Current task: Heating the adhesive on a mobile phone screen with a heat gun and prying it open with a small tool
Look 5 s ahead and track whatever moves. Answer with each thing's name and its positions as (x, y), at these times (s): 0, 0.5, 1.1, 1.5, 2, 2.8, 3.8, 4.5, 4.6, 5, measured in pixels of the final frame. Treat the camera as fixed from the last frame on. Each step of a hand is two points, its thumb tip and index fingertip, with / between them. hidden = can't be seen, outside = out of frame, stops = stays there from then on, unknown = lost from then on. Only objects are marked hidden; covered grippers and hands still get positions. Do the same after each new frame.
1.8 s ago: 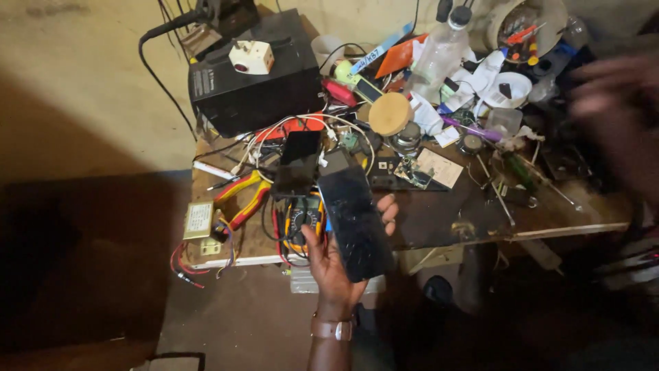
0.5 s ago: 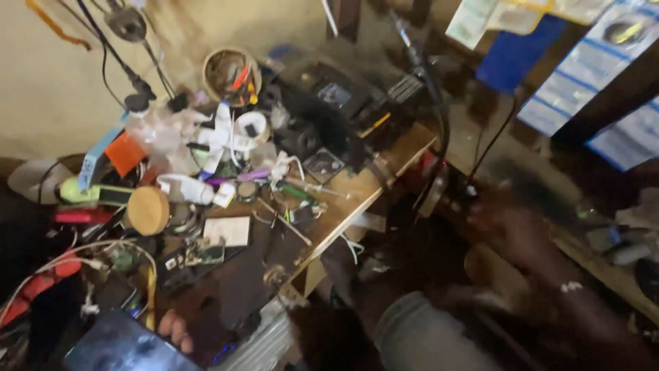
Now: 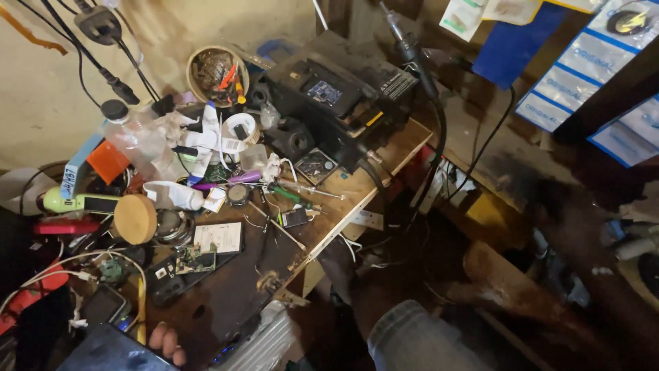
black smartphone with cracked screen: hidden outside (225, 338) outside outside outside outside outside outside outside
right hand: (537, 208)/(541, 190) (529, 219)/(535, 209) (391, 288)/(376, 283) outside outside outside outside outside outside outside

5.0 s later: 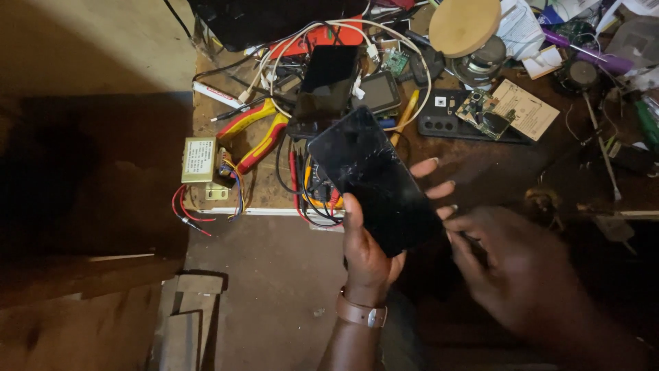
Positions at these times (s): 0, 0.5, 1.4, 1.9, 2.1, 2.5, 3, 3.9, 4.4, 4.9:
black smartphone with cracked screen: (375, 180) (379, 183) (379, 181) (385, 183) (387, 185) (390, 186) (413, 197) (443, 241) (447, 238) (452, 237)
small thin metal pry blade: (448, 228) (448, 230) (451, 223) (454, 221) (456, 220) (459, 233) (474, 218) (504, 195) (508, 186) (500, 182)
left hand: (348, 201)/(411, 158) (350, 193)/(417, 162) (367, 199)/(423, 163) (399, 199)/(414, 160) (395, 202)/(432, 173) (370, 201)/(458, 188) (377, 200)/(414, 166) (407, 236)/(397, 213) (408, 244)/(404, 213) (423, 239)/(428, 212)
right hand: (455, 242)/(453, 235) (454, 236)/(451, 234) (456, 236)/(455, 226) (456, 229)/(465, 235) (460, 234)/(462, 239) (462, 243)/(462, 242) (488, 221)/(486, 217) (521, 203)/(511, 192) (519, 193)/(512, 182) (507, 194)/(506, 186)

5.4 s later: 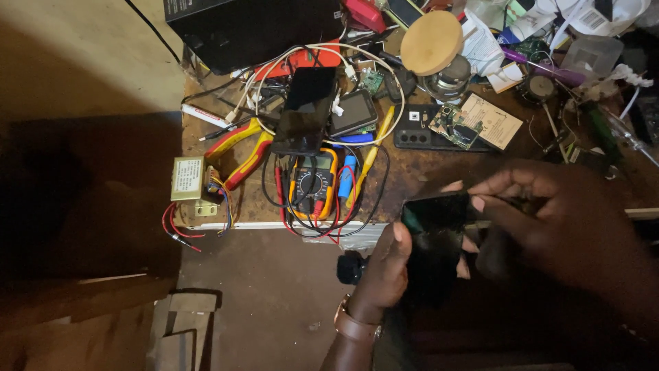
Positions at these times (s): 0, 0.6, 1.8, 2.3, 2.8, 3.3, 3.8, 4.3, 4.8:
black smartphone with cracked screen: (432, 247) (430, 258) (426, 264) (426, 256) (423, 261) (426, 259) (424, 252) (401, 249) (404, 239)
small thin metal pry blade: (470, 195) (475, 207) (472, 207) (468, 204) (467, 212) (467, 209) (446, 222) (426, 246) (433, 213)
left hand: (401, 230)/(424, 237) (379, 223)/(458, 191) (377, 213)/(467, 233) (400, 246)/(394, 221) (376, 210)/(462, 234) (390, 209)/(415, 192) (389, 216)/(400, 202) (410, 255)/(372, 209) (424, 233)/(388, 212)
right hand: (476, 203)/(472, 203) (485, 215)/(480, 218) (479, 211)/(475, 223) (473, 210)/(471, 213) (472, 215)/(469, 225) (475, 213)/(472, 216) (452, 230)/(450, 233) (429, 258)/(433, 262) (440, 219)/(449, 226)

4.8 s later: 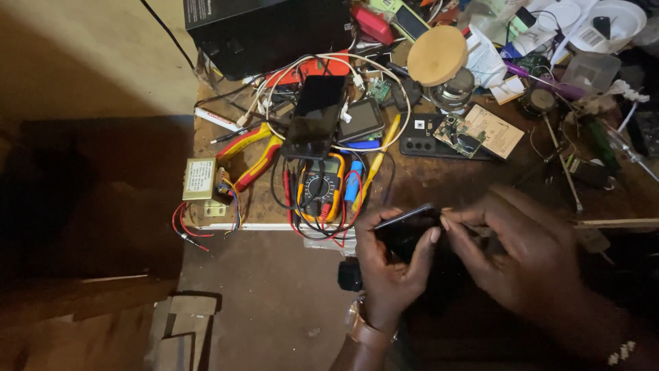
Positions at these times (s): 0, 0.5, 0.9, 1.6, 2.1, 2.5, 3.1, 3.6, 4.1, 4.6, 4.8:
black smartphone with cracked screen: (412, 240) (409, 235) (410, 233) (424, 239) (424, 242) (415, 232) (418, 231) (440, 243) (443, 249) (440, 257) (433, 263)
small thin metal pry blade: (441, 214) (431, 209) (434, 207) (444, 233) (443, 236) (441, 213) (440, 197) (455, 206) (459, 212) (457, 217) (451, 231)
left hand: (432, 234)/(396, 214) (422, 233)/(389, 224) (423, 233)/(397, 224) (442, 244)/(405, 217) (443, 246)/(407, 214) (431, 226)/(397, 215) (421, 223)/(399, 223) (436, 232)/(412, 220) (439, 235)/(415, 225) (430, 234)/(412, 220) (415, 226)/(407, 215)
right hand: (447, 220)/(456, 227) (437, 210)/(450, 228) (441, 213)/(454, 230) (451, 242)/(453, 245) (448, 245)/(448, 246) (447, 224)/(453, 218) (444, 202)/(454, 220) (459, 213)/(458, 216) (463, 218)/(464, 225) (461, 228)/(463, 229) (456, 240)/(458, 243)

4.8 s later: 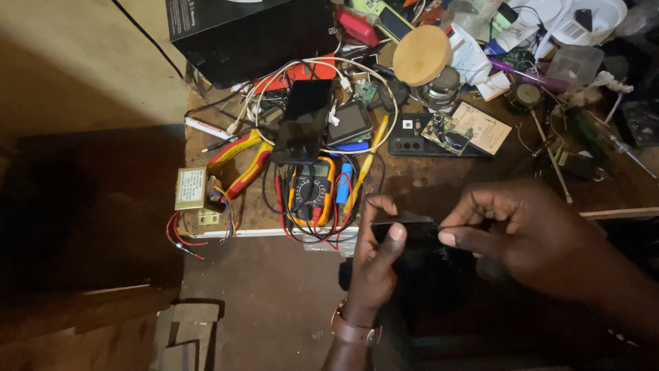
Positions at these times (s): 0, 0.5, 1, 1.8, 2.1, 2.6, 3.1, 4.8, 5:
black smartphone with cracked screen: (420, 263) (416, 263) (411, 241) (403, 243) (402, 241) (399, 241) (394, 238) (405, 243) (410, 245)
small thin metal pry blade: (439, 230) (432, 240) (434, 220) (421, 229) (421, 228) (418, 234) hidden hidden hidden
left hand: (400, 228)/(394, 216) (391, 225)/(392, 217) (436, 236)/(396, 214) (427, 236)/(404, 222) (428, 234)/(403, 216) (418, 236)/(398, 223) (417, 234)/(397, 218) (434, 239)/(408, 228) (437, 244)/(412, 230)
right hand: (443, 239)/(446, 242) (437, 247)/(440, 250) (440, 226)/(443, 231) (427, 236)/(428, 239) (426, 235)/(429, 238) (420, 245)/(429, 243) (554, 148)/(548, 145) unknown

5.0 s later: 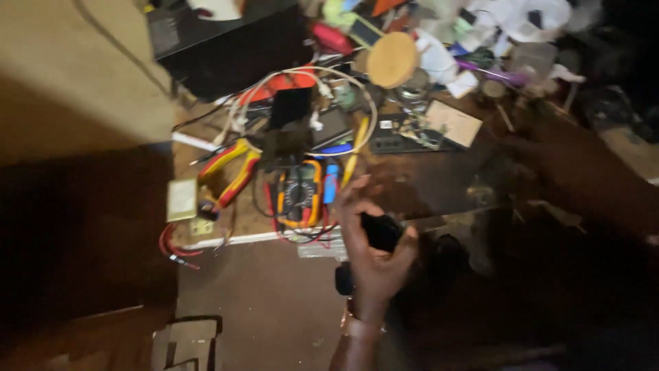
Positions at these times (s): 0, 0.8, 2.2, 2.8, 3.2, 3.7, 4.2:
black smartphone with cracked screen: (382, 232) (354, 230) stops
metal tweezers: hidden (394, 206) (399, 231) stops
left hand: (406, 228)/(382, 217) (378, 221)/(351, 213) (385, 219)/(357, 212) (382, 224)/(356, 210) (380, 225)/(357, 213) (382, 225)/(355, 213) (383, 225)/(351, 214)
right hand: (513, 179)/(497, 151) (406, 228)/(398, 195) (406, 248)/(415, 249) (402, 245)/(409, 245) (397, 242)/(407, 248) (398, 243)/(407, 251) (400, 239)/(411, 256)

